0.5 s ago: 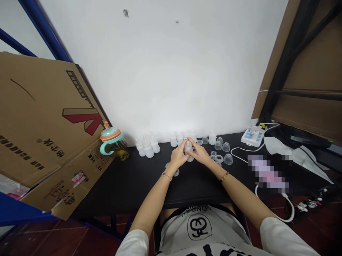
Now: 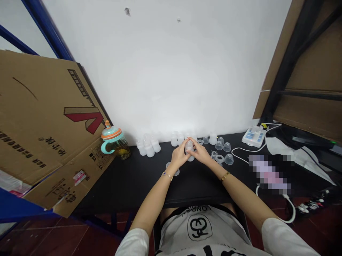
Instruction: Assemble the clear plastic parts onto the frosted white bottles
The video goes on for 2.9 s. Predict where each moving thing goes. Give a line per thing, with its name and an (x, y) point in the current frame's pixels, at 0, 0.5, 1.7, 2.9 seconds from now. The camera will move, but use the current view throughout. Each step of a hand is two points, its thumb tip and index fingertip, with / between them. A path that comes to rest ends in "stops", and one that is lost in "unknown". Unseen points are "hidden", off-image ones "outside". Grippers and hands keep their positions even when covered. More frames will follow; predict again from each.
frosted white bottle with clear cap: (190, 149) (190, 149) (190, 149) (162, 141)
left hand: (191, 152)/(188, 139) (191, 152)/(189, 140) (193, 153)/(190, 140) (170, 144)/(166, 133)

